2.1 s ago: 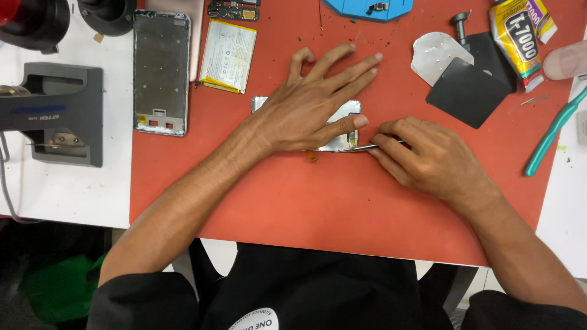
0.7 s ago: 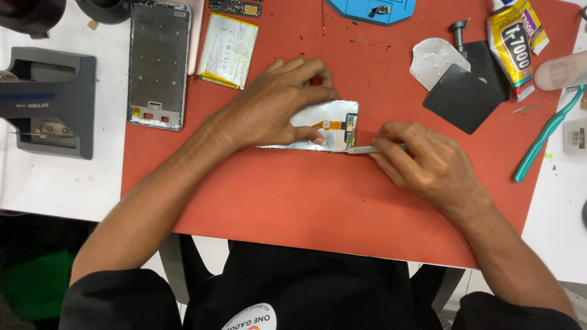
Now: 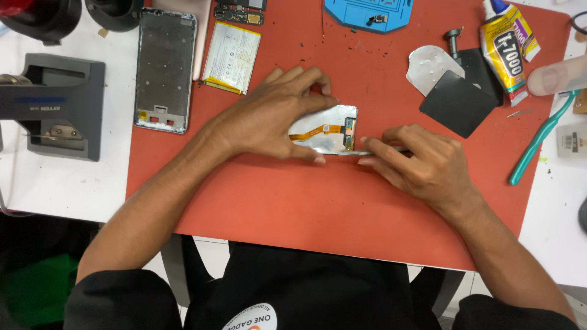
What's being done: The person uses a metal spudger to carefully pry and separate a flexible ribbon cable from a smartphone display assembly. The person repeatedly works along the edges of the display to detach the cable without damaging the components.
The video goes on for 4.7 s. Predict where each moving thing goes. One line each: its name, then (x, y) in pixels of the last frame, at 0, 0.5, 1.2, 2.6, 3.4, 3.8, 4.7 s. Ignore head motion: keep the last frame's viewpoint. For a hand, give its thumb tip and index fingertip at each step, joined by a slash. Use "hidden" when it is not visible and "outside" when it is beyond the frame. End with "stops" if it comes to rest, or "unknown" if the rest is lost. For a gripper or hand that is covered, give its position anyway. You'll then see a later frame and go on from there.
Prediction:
smartphone display panel with orange ribbon cable: (310, 129) (323, 132) stops
metal tweezers (prying tool): (394, 150) (420, 132) hidden (399, 104) (401, 94) (393, 148) (398, 169)
left hand: (323, 166)/(337, 111) (336, 162)/(352, 108) (365, 80)/(366, 83) (345, 70)/(335, 72) (293, 33)/(302, 34) (337, 91)/(348, 62) (338, 152)/(364, 106)
right hand: (360, 154)/(368, 140) (397, 120)/(394, 107) (375, 82)/(375, 87) (369, 86)/(375, 87) (376, 90)/(364, 79) (368, 154)/(363, 144) (373, 167)/(374, 165)

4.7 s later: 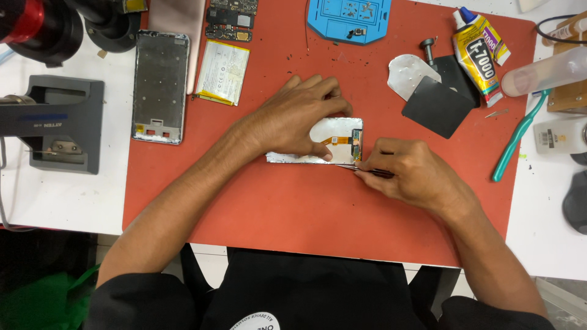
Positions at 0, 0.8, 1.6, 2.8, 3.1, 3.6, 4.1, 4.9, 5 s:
metal tweezers (prying tool): (385, 172) (385, 172) (395, 165) (387, 162) (391, 155) (392, 154) (392, 156) (384, 164) (384, 164)
right hand: (361, 171)/(362, 170) (359, 171)/(362, 172) (359, 167)/(360, 170) (363, 161)/(368, 160) (360, 163)/(370, 158) (361, 161)/(371, 158) stops

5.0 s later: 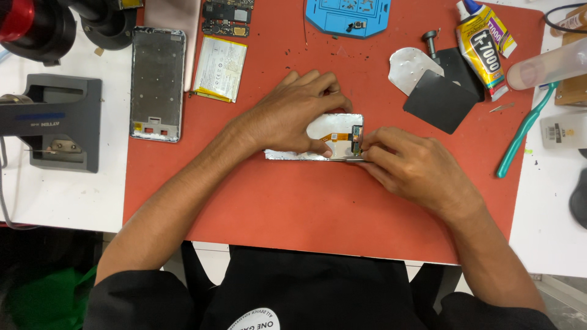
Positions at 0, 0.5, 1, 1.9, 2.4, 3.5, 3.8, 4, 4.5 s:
smartphone display panel with orange ribbon cable: (316, 138) (316, 138) (314, 137) (314, 137) (314, 137) (324, 133) stops
metal tweezers (prying tool): (385, 160) (395, 148) (413, 152) (400, 138) (381, 171) (407, 158) (404, 158) (412, 150) (415, 149)
left hand: (328, 156)/(347, 113) (331, 152)/(353, 120) (360, 143)/(356, 146) (297, 55)/(281, 66) (321, 143)/(331, 107) (328, 149)/(358, 122) (334, 144)/(344, 140) stops
right hand: (363, 160)/(372, 160) (368, 147)/(366, 142) (372, 146)/(387, 158) (371, 132)/(364, 112) (354, 165)/(355, 160) (371, 147)/(365, 147) (369, 137)/(372, 139) (372, 144)/(380, 140) (370, 137)/(371, 144)

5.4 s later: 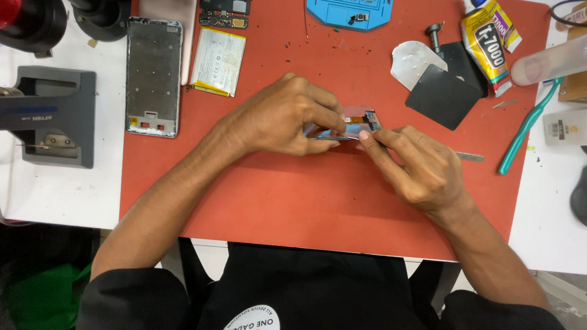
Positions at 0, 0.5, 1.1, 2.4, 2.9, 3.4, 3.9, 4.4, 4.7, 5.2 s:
metal tweezers (prying tool): (413, 148) (412, 145) (409, 143) (405, 143) (405, 136) (404, 140) (398, 149) (406, 153) (398, 161) (412, 147)
left hand: (337, 140)/(340, 138) (335, 144)/(342, 139) (334, 143)/(344, 141) (331, 144)/(333, 143) (326, 164)/(333, 140) (354, 119)/(348, 125) (304, 77)/(311, 57) (329, 173)/(343, 128) (322, 174)/(349, 122) (326, 134)/(357, 129)
right hand: (373, 135)/(366, 133) (384, 135)/(368, 137) (371, 135)/(369, 138) (369, 133)/(372, 132) (371, 121)/(371, 121) (366, 126)/(371, 125) (362, 149)/(356, 135) (357, 156)/(352, 148) (352, 156)/(344, 159) (384, 139)/(398, 138)

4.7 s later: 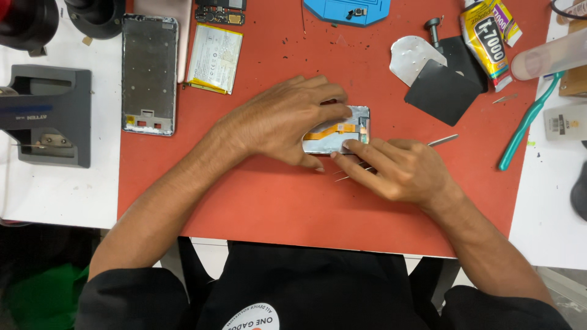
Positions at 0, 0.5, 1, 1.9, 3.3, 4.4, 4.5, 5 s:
smartphone display panel with orange ribbon cable: (322, 130) (332, 118) (333, 121) (331, 121) (332, 124) (325, 134) stops
metal tweezers (prying tool): (397, 158) (411, 144) (420, 138) (423, 142) (424, 145) (411, 135) (409, 136) (412, 125)
left hand: (321, 171)/(347, 118) (324, 131)/(356, 126) (327, 132)/(354, 128) (329, 131)/(352, 128) (331, 132)/(366, 128) (351, 132)/(335, 116) (355, 127)/(347, 112) (338, 90)/(331, 96)
right hand: (351, 153)/(343, 156) (383, 135)/(397, 134) (387, 125)/(376, 129) (378, 123)/(376, 126) (376, 125)/(370, 123) (378, 119)/(376, 114) (373, 121)/(373, 116) (379, 111)/(384, 101)

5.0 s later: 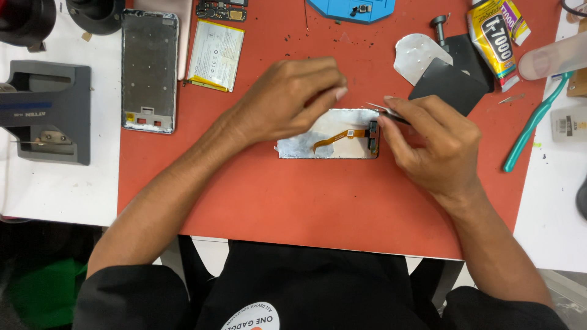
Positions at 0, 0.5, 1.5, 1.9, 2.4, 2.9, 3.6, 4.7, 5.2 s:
metal tweezers (prying tool): (417, 125) (403, 156) (406, 166) (405, 165) (404, 164) (402, 166) (405, 164) (410, 162) (412, 162)
left hand: (342, 89)/(334, 95) (326, 88)/(328, 70) (339, 158)/(345, 122) (338, 158)/(341, 121) (338, 157)/(343, 118) (339, 157)/(342, 119) (337, 153)/(338, 120) (340, 158)/(339, 120) (340, 158)/(339, 120)
right hand: (383, 111)/(388, 101) (360, 156)/(355, 143) (380, 167)/(382, 167) (381, 168)/(383, 168) (379, 165)/(380, 166) (370, 162)/(382, 166) (370, 160)/(379, 162) (379, 160)/(377, 160) (373, 158)/(380, 168)

